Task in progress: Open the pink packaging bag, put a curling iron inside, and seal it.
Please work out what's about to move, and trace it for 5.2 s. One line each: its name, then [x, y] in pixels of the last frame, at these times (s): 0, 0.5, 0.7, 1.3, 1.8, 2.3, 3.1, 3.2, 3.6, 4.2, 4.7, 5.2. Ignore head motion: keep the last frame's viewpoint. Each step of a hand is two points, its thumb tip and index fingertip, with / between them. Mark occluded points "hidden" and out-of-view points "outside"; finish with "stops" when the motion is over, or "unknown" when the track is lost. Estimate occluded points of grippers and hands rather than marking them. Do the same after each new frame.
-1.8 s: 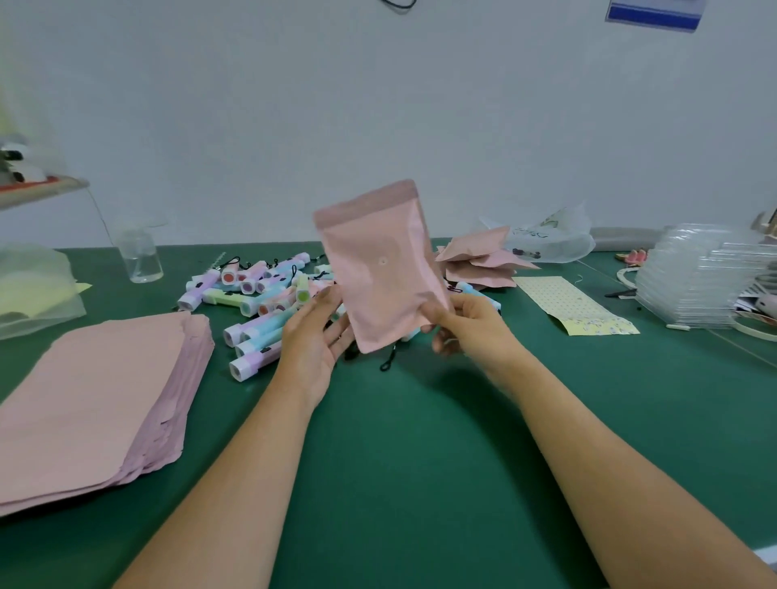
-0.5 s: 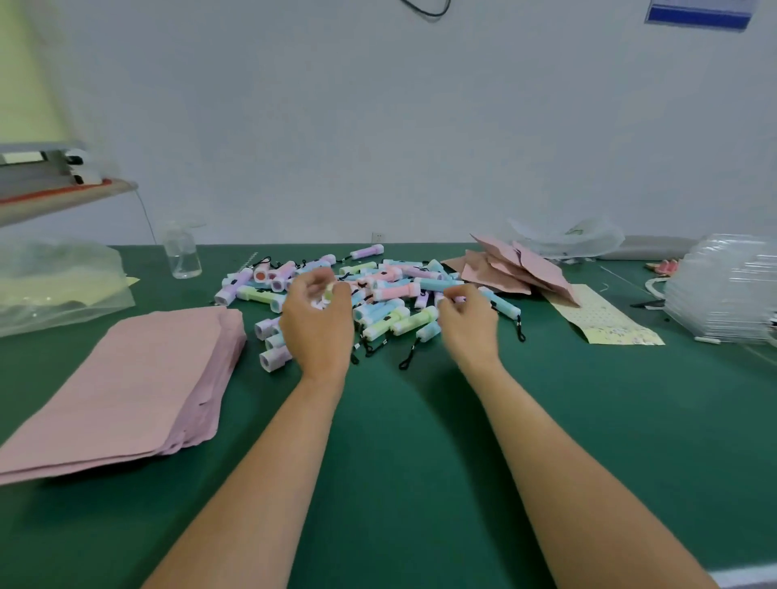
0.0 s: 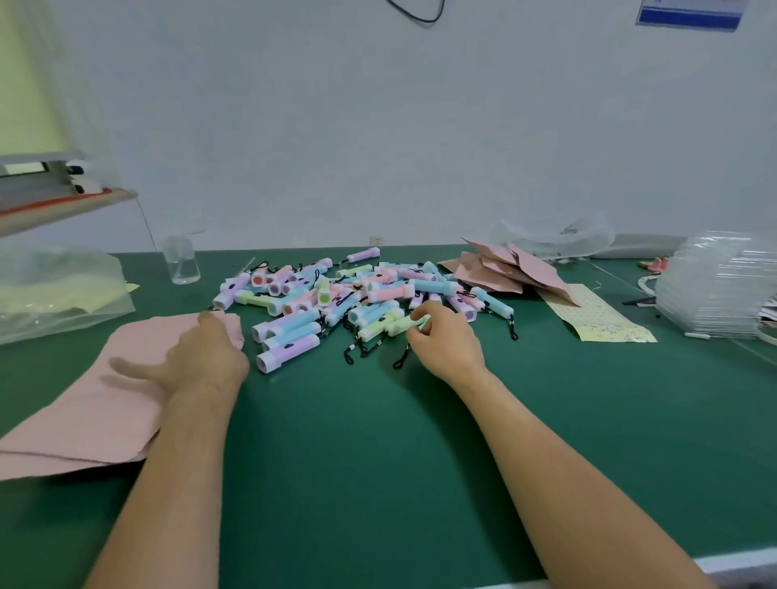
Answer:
pink packaging bag: [107, 389] [363, 263] [371, 239] [370, 296] [400, 281] [464, 287] [446, 276] [445, 270] [442, 272] [446, 283] [393, 281] [405, 267]
left hand: [223, 359]/[216, 347] [312, 199]/[330, 188] [292, 245]/[310, 230] [304, 286]/[269, 270] [415, 312]/[414, 305] [406, 316]/[416, 336] [400, 330]/[407, 343] [401, 319]/[405, 339] [394, 322]/[387, 350] [372, 320]/[384, 333] [353, 301]/[356, 306] [368, 309]/[382, 314]
right hand: [415, 327]/[414, 317] [424, 281]/[402, 289] [467, 256]/[401, 289] [401, 311]/[398, 326] [407, 288]/[412, 308] [403, 308]/[436, 322] [386, 312]/[407, 312] [391, 307]/[405, 307] [407, 307]/[422, 319] [405, 325]/[422, 339] [434, 306]/[444, 319] [412, 305]/[421, 317]

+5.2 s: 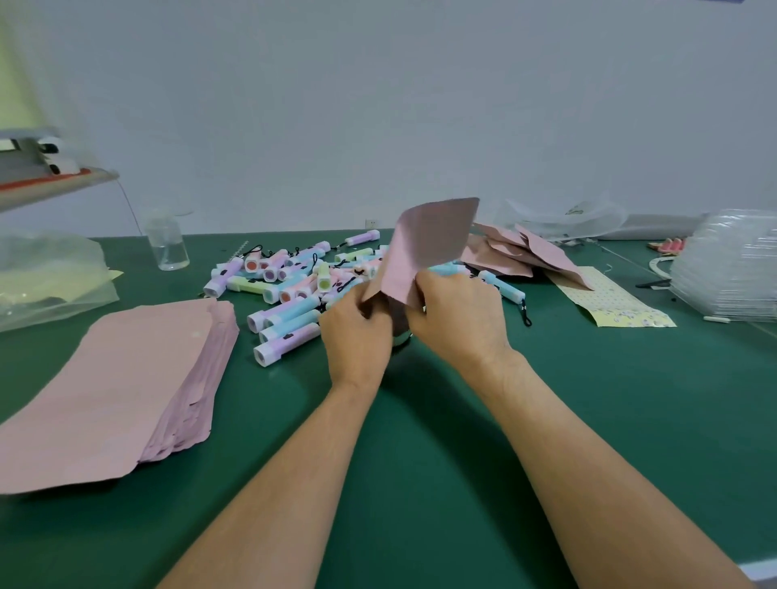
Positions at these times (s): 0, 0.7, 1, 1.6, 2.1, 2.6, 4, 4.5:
pink packaging bag: [420, 249] [394, 271] [402, 274] [391, 258] [391, 252] [407, 244] [370, 304] [354, 307]
left hand: [374, 296]/[389, 301] [363, 309]/[375, 309] [377, 302]/[387, 296] [359, 310]/[380, 309] [385, 298]/[390, 305] [401, 305]/[412, 296] [326, 245]/[370, 268] [323, 293]/[341, 286]
right hand: [422, 292]/[433, 304] [403, 300]/[427, 300] [429, 303]/[436, 319] [442, 285]/[449, 306] [414, 297]/[418, 313] [433, 285]/[443, 307] [434, 298]/[405, 278] [390, 312]/[374, 305]

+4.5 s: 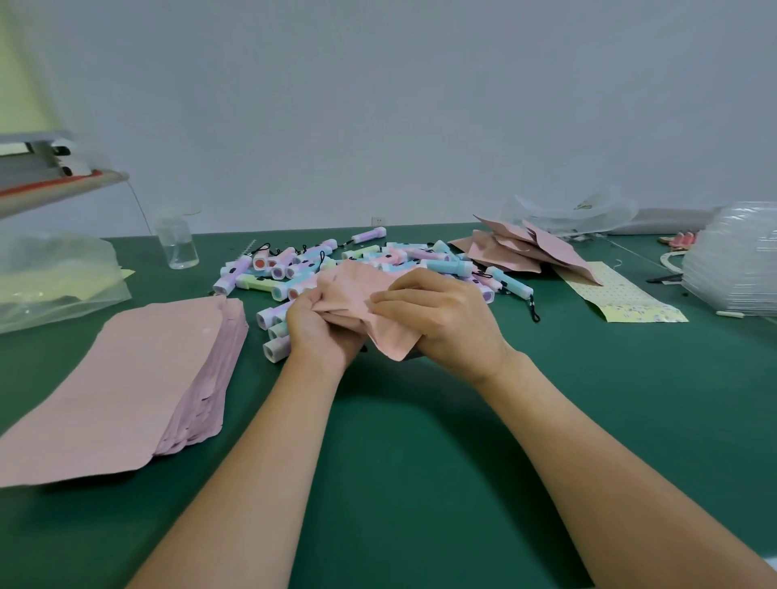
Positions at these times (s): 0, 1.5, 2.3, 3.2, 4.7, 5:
pink packaging bag: [362, 304] [353, 288] [303, 280] [343, 273] [339, 283] [352, 289]
left hand: [331, 290]/[348, 283] [312, 295]/[324, 278] [314, 282]/[335, 291] [338, 280]/[349, 279] [297, 251]/[368, 259] [331, 254]/[380, 261]
right hand: [398, 308]/[382, 301] [414, 273]/[434, 285] [386, 327]/[369, 328] [425, 287]/[413, 271] [392, 313]/[359, 303] [387, 316]/[374, 312]

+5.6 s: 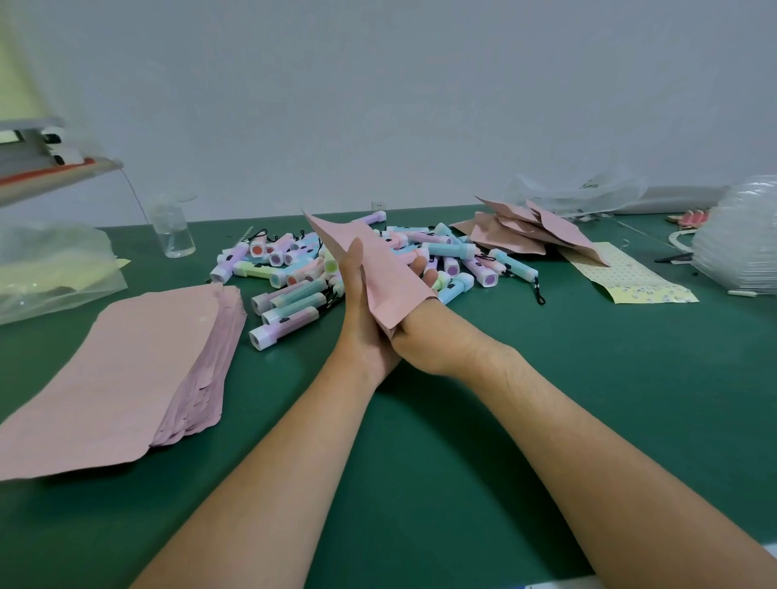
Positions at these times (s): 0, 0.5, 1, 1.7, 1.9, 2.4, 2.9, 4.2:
pink packaging bag: [379, 272] [395, 269] [398, 274] [320, 290] [327, 290] stops
light blue mini curling iron with black strap: [455, 288] [455, 288] [455, 288] [455, 288] [435, 303] [451, 265] [455, 266] [420, 306]
left hand: [369, 242]/[411, 255] [360, 240]/[420, 252] [392, 249]/[431, 256] [290, 259]/[329, 257] [296, 261]/[338, 257] [290, 264]/[336, 260] [292, 264]/[333, 262] [298, 260]/[338, 258]
right hand: [394, 320]/[371, 296] [394, 304]/[382, 290] [387, 307]/[390, 279] [474, 278]/[437, 254] [471, 309]/[432, 292] [466, 261]/[452, 267] [441, 273]/[461, 292] [408, 297]/[422, 249]

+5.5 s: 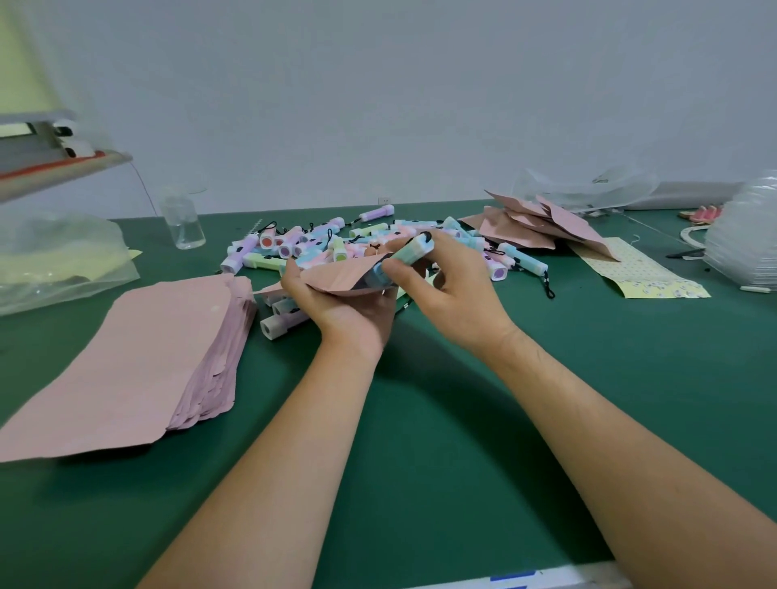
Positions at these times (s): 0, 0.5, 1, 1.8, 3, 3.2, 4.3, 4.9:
pink packaging bag: [338, 276] [334, 275] [360, 269] [359, 257] [370, 253] [371, 251] [420, 182] [431, 333]
light blue mini curling iron with black strap: [402, 259] [394, 276] hidden hidden hidden hidden hidden hidden
left hand: [305, 255]/[361, 237] [298, 247]/[347, 241] [354, 243]/[415, 259] [382, 238]/[425, 253] [366, 227]/[422, 242] [359, 229]/[409, 244] [325, 220]/[400, 264] [383, 235]/[410, 260]
right hand: [390, 263]/[389, 260] [380, 274]/[394, 272] [409, 292]/[398, 303] [416, 288]/[395, 285] [406, 287]/[373, 279] [398, 289]/[363, 277] [496, 199]/[489, 206] [453, 255]/[447, 262]

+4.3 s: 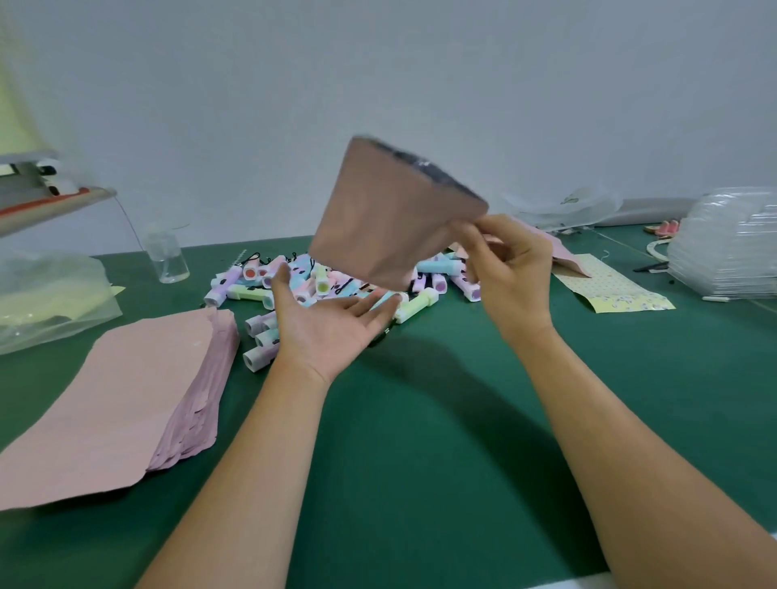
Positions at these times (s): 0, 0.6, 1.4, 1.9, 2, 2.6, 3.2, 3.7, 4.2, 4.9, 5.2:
pink packaging bag: [391, 216] [411, 358] [422, 388] [423, 388] [422, 384] [421, 387] [421, 384] [421, 394] [421, 392] [430, 389] [431, 389]
left hand: [303, 254]/[380, 291] [360, 266]/[388, 287] [409, 325]/[396, 307] [414, 326]/[388, 302] [410, 319]/[388, 300] [399, 312]/[388, 295] [401, 314]/[391, 296] [407, 320]/[398, 305] stops
right hand: [463, 229]/[457, 236] [428, 281]/[422, 289] [425, 311]/[427, 323] [412, 318]/[417, 323] [414, 317]/[418, 321] [414, 324]/[414, 321] [505, 300]/[552, 272] [524, 301]/[583, 287] [646, 305]/[636, 277] [605, 306]/[606, 308] [601, 307]/[610, 306]

